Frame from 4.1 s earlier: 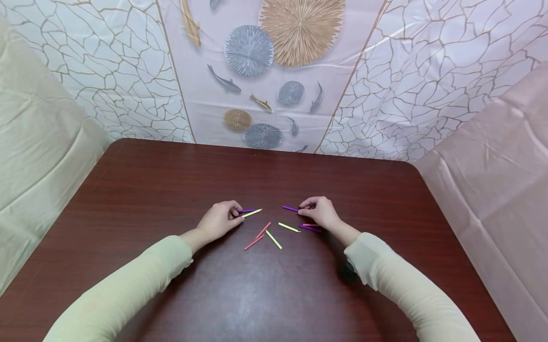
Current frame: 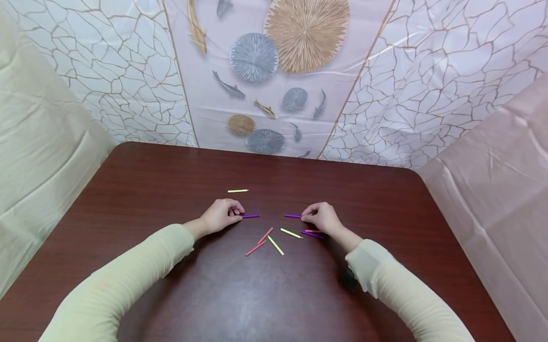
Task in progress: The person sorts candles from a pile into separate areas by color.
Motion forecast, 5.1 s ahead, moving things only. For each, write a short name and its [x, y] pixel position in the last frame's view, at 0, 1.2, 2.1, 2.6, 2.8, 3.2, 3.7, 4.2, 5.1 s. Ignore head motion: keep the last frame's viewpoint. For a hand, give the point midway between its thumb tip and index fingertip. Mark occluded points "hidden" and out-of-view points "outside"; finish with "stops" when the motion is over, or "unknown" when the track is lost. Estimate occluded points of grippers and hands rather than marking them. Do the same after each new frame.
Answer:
purple candle: [294, 217] [294, 216] [282, 194] [271, 192] [270, 192] [273, 190] stops
right hand: [307, 217] [308, 217] [296, 195] [284, 192] [283, 192] [285, 190] [305, 186] [324, 212] [327, 229]

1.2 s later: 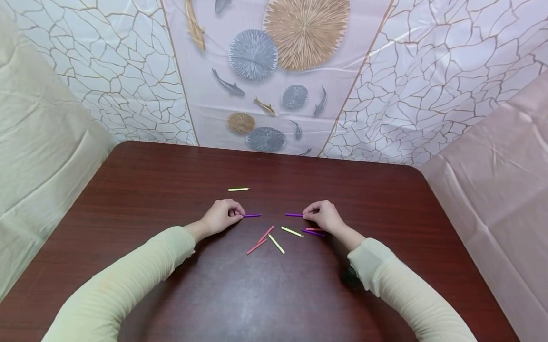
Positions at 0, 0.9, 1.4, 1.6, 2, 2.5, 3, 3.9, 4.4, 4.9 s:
purple candle: [295, 215] [283, 192] [272, 190] [270, 191] [273, 189] stops
purple candle: [251, 216] [251, 215] [250, 216] [250, 215] [250, 215] [251, 215] [251, 215] [250, 215] [251, 213] [268, 199]
left hand: [249, 216] [249, 215] [248, 216] [248, 215] [247, 215] [249, 215] [249, 215] [249, 215] [250, 212] [266, 198]
right hand: [309, 215] [296, 194] [285, 190] [284, 190] [286, 189] [305, 184] [325, 210] [328, 228] stops

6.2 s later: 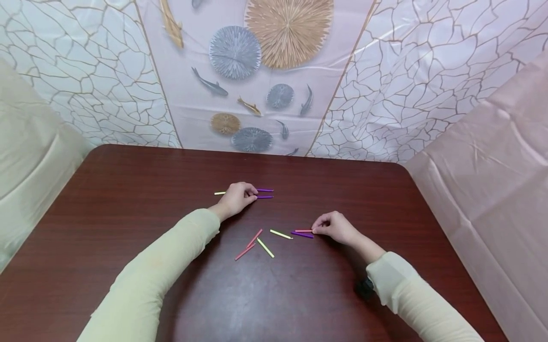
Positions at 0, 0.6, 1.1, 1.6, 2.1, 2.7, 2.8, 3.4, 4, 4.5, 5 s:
pink candle: [306, 231] [306, 230] [305, 230] [304, 230] [304, 230] [304, 226] [305, 221] [303, 196] stops
left hand: [262, 196] [245, 218] [247, 249] stops
right hand: [318, 229] [318, 229] [318, 229] [317, 229] [317, 230] [317, 226] [318, 222] [315, 198] [316, 194] [316, 192] [322, 210]

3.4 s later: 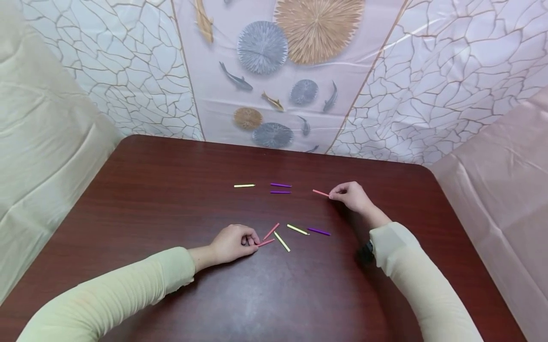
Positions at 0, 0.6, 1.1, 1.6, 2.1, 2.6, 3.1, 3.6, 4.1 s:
pink candle: [265, 243] [264, 243] [264, 243] [265, 243] [265, 243] [266, 243] [267, 237] [288, 207] [303, 195]
left hand: [263, 245] [262, 245] [263, 245] [264, 246] [264, 247] [264, 246] [267, 238] [286, 208] [302, 194]
right hand: [334, 196] [335, 193] [335, 191] [341, 209] [333, 233] stops

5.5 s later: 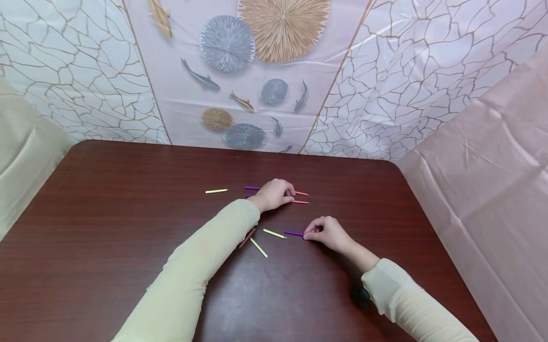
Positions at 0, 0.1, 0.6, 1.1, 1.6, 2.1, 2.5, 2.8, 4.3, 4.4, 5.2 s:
purple candle: [295, 234] [295, 234] [294, 234] [294, 235] [294, 234] [295, 234] [294, 235] [291, 224] [255, 203] [255, 203] [257, 208]
left hand: [299, 198] [298, 196] [271, 204] [247, 234] [247, 239] [246, 239] stops
right hand: [310, 235] [310, 235] [309, 235] [309, 235] [309, 235] [309, 234] [309, 234] [304, 224] [270, 201] [270, 201] [288, 231]

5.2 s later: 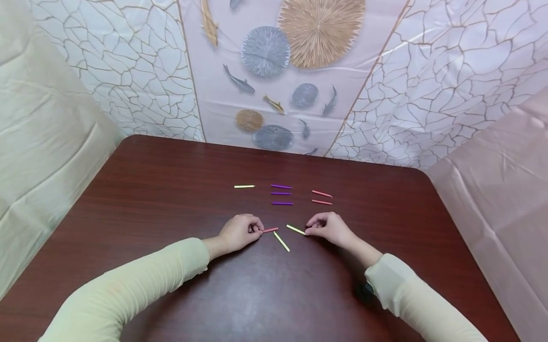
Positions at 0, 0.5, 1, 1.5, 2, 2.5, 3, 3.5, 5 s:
pink candle: [269, 230] [268, 231] [268, 231] [269, 229] [270, 229] [273, 224] [296, 210] [319, 209] [323, 209]
yellow candle: [297, 230] [297, 230] [297, 230] [298, 231] [303, 238] [305, 241] [311, 246] [315, 250] [315, 250]
left hand: [267, 232] [265, 233] [265, 232] [266, 231] [266, 229] [269, 224] [292, 209] [315, 208] [308, 215]
right hand: [311, 229] [312, 233] [310, 232] [311, 233] [317, 239] [320, 242] [326, 248] stops

